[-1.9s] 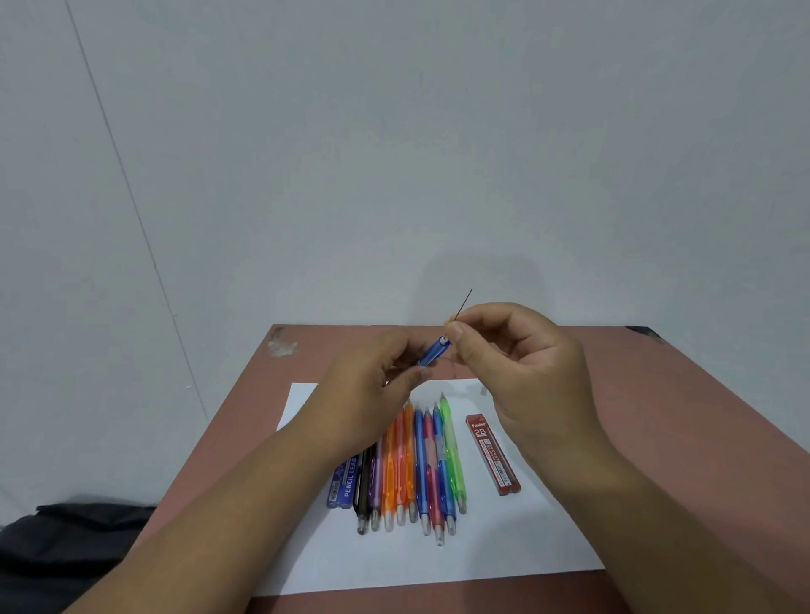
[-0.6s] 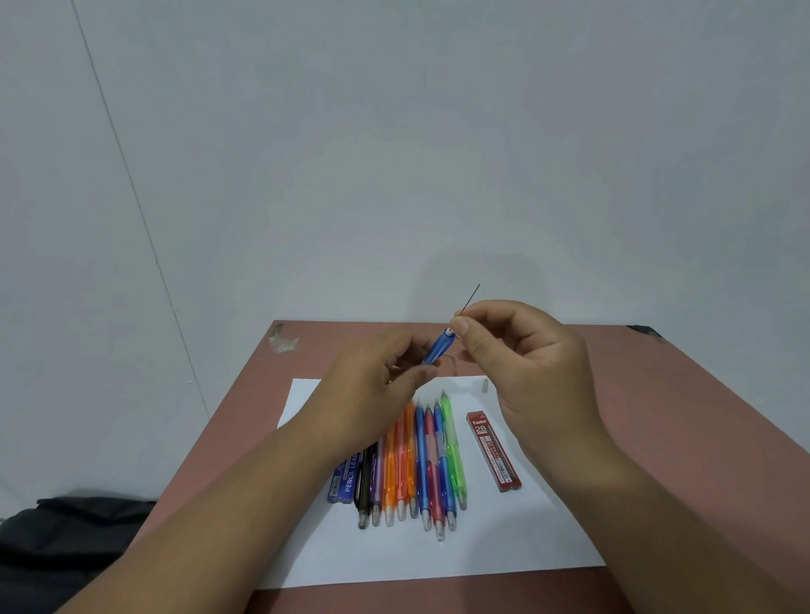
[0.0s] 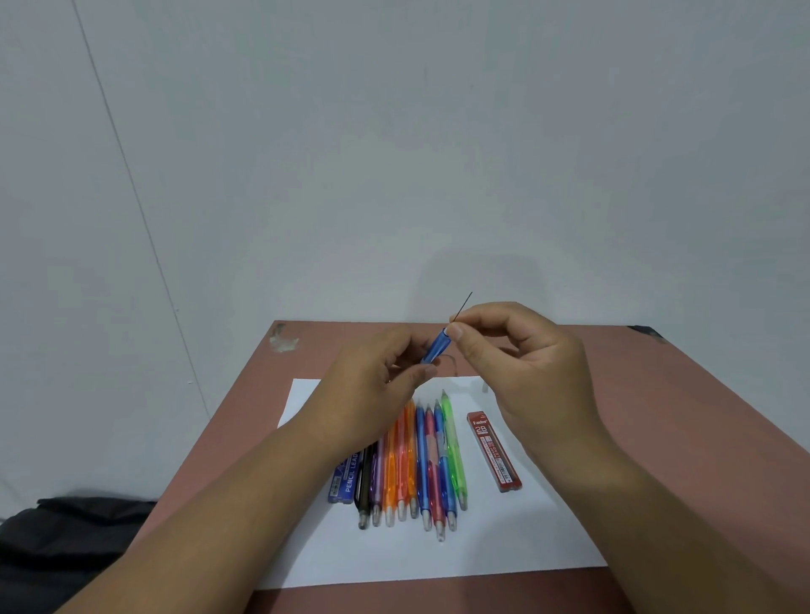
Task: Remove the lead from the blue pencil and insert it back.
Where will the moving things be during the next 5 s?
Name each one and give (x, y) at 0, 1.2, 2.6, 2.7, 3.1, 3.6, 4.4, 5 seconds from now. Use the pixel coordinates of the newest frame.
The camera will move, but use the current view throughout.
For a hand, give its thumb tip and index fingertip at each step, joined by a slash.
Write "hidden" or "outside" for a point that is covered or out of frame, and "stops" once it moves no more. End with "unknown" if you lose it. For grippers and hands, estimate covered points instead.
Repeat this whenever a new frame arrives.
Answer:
blue mechanical pencil: (430, 353) (431, 353) (408, 353) (408, 354) (411, 355) (407, 358) (418, 356) (412, 352)
small pencil eraser: hidden (500, 391) (500, 391) (500, 391) (484, 375) (453, 347) (458, 349) (461, 349)
left hand: (433, 363)/(442, 352) (436, 363)/(444, 351) (414, 356)/(428, 344) (413, 356)/(425, 345) (414, 358)/(426, 345) (413, 358)/(425, 344) (404, 358)/(426, 339) (400, 356)/(420, 335)
right hand: (459, 326)/(457, 324) (471, 317)/(469, 306) (508, 372)/(495, 368) (505, 386)/(497, 376) (508, 360)/(499, 370) (464, 345)/(471, 310) (466, 349)/(457, 310) (489, 382)/(478, 382)

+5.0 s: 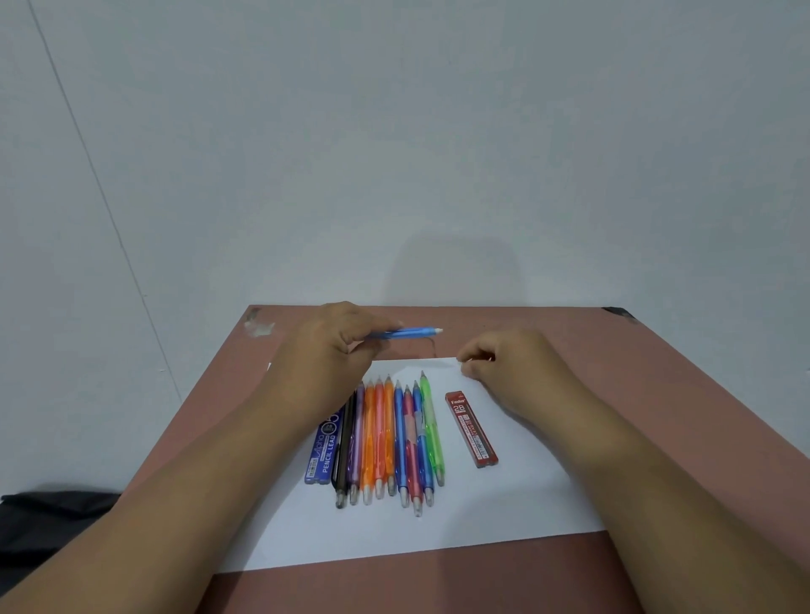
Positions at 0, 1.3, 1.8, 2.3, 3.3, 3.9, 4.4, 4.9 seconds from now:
blue mechanical pencil: (390, 334) (397, 330) (494, 316) (538, 317) (545, 319) stops
left hand: (378, 338)/(399, 316) (395, 337)/(405, 309) (371, 281)/(462, 359) (384, 286)/(484, 366) (392, 294)/(482, 362) (390, 292)/(483, 359) (391, 296)/(483, 360) (393, 298)/(482, 359)
right hand: (468, 363)/(457, 363) (449, 321)/(437, 316) (542, 265)/(518, 267) (591, 276)/(570, 307) (596, 286)/(583, 313) (601, 282)/(581, 312) (604, 284)/(586, 315) (599, 286)/(587, 315)

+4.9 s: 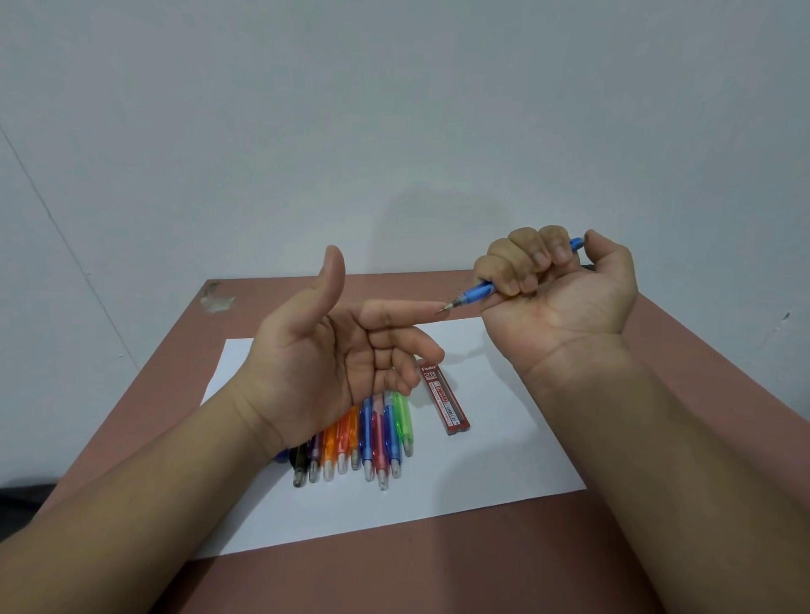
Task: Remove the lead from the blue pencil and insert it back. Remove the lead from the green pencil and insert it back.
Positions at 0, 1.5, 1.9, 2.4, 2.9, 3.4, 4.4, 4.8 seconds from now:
blue mechanical pencil: (516, 271) (509, 271) (505, 272) (494, 267) (467, 280) (564, 340) (678, 362) (691, 390)
left hand: (341, 254)/(447, 319) (415, 328)/(440, 314) (420, 325)/(438, 319) (415, 319)/(428, 318) (440, 347)/(445, 346) (562, 392)/(547, 343) (619, 411)/(563, 371) (440, 398)/(418, 331)
right hand: (573, 234)/(559, 265) (565, 230)/(552, 262) (560, 233)/(547, 266) (548, 211)/(519, 236) (459, 237)/(449, 242) (535, 296)/(538, 327) (668, 353)/(687, 373) (538, 368)/(526, 357)

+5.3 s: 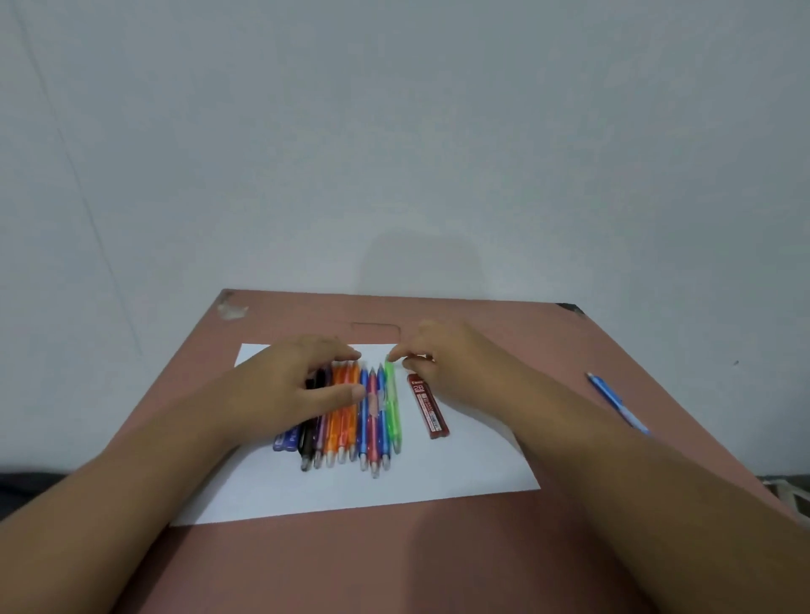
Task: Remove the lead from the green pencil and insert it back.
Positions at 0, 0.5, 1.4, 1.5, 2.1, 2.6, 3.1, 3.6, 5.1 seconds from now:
green mechanical pencil: (392, 404) (390, 405) (390, 296) (380, 293) (365, 321) (353, 326) (358, 329) stops
clear pencil cap: hidden hidden (399, 271) (402, 280) (414, 311) hidden hidden hidden (437, 350)
left hand: (368, 385)/(364, 354) (355, 377)/(360, 347) (395, 300)/(399, 304) (387, 305)/(395, 304) (364, 322)/(381, 314) (362, 325)/(372, 315) (368, 330)/(374, 317) (372, 333)/(382, 321) (367, 331)/(373, 317)
right hand: (401, 358)/(385, 354) (396, 378)/(389, 366) (401, 333)/(383, 322) (404, 328)/(389, 310) (421, 313)/(416, 304) (447, 347)/(430, 316) (443, 350)/(428, 328) (411, 330)/(405, 326) (448, 320)/(439, 314)

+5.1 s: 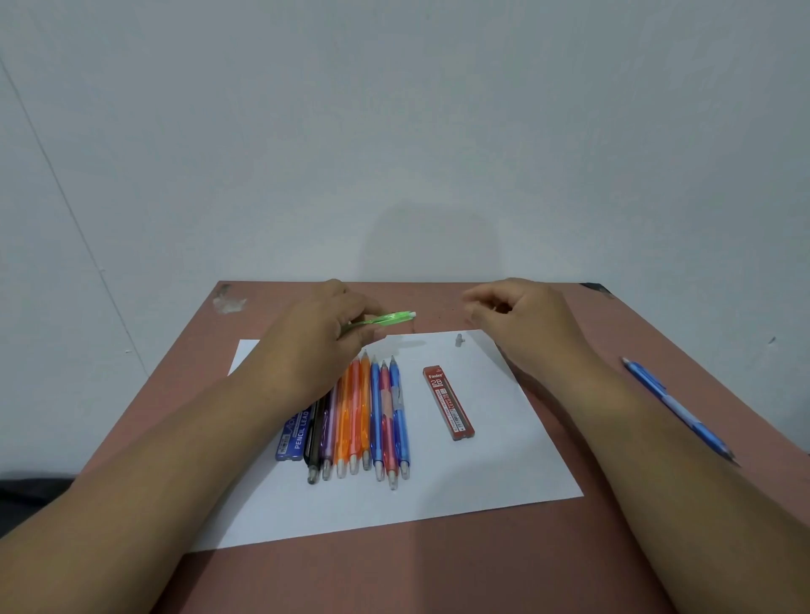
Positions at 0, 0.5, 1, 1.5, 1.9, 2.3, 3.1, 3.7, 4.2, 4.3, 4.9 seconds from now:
green mechanical pencil: (371, 322) (380, 314) (421, 322) (422, 327) (422, 326) (422, 324) (427, 316) stops
red lead refill case: (448, 403) (448, 403) (448, 403) (448, 403) (448, 403) (448, 403) (440, 375) (421, 336) (427, 347) stops
left hand: (381, 321)/(387, 304) (385, 321)/(385, 307) (360, 309)/(367, 300) (375, 316)/(374, 316) (374, 318)/(374, 317) (375, 318)/(375, 316) (378, 319)/(379, 316) (392, 320)/(410, 309) (386, 317)/(409, 302) (386, 318)/(410, 302) (386, 312)/(392, 296)
right hand: (471, 305)/(460, 299) (435, 307)/(428, 303) (469, 311)/(462, 313) (471, 323)/(456, 321) (474, 324)/(460, 322) (472, 310)/(463, 307) (427, 379)/(420, 316) (414, 351)/(416, 303) (426, 326)/(399, 335) (427, 329)/(402, 339) (427, 332)/(396, 342)

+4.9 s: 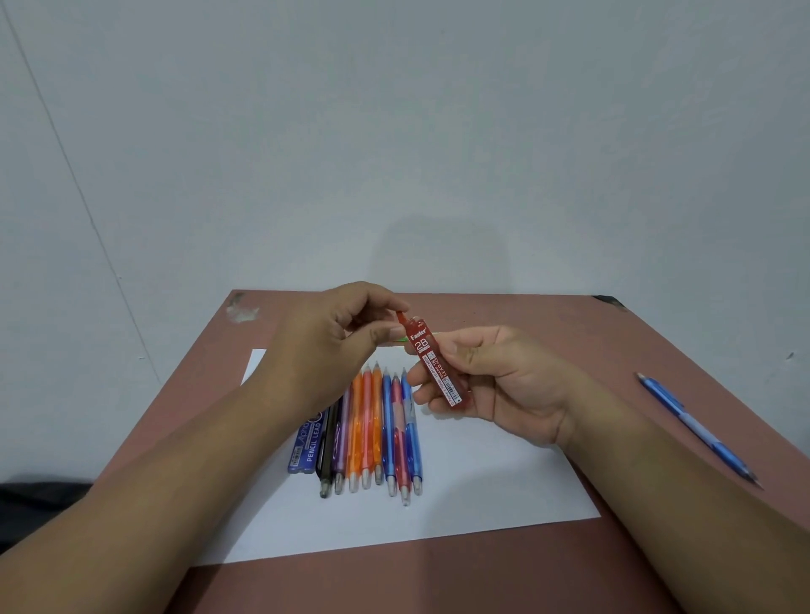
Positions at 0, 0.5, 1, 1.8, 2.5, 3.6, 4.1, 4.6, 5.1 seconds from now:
red lead refill case: (435, 362) (455, 316) (476, 303) (468, 315) (461, 317) (458, 309) (452, 312) (452, 310) (451, 317)
left hand: (400, 325)/(407, 310) (395, 294)/(419, 312) (360, 268)/(453, 340) (356, 270)/(443, 340) (359, 271)/(438, 341) stops
right hand: (441, 346)/(409, 355) (460, 314)/(450, 296) (474, 316)/(460, 288) (466, 326)/(449, 254) (462, 327)/(440, 253) (470, 322)/(439, 303) (460, 318)/(451, 241) (477, 320)/(440, 270) (481, 321)/(438, 284)

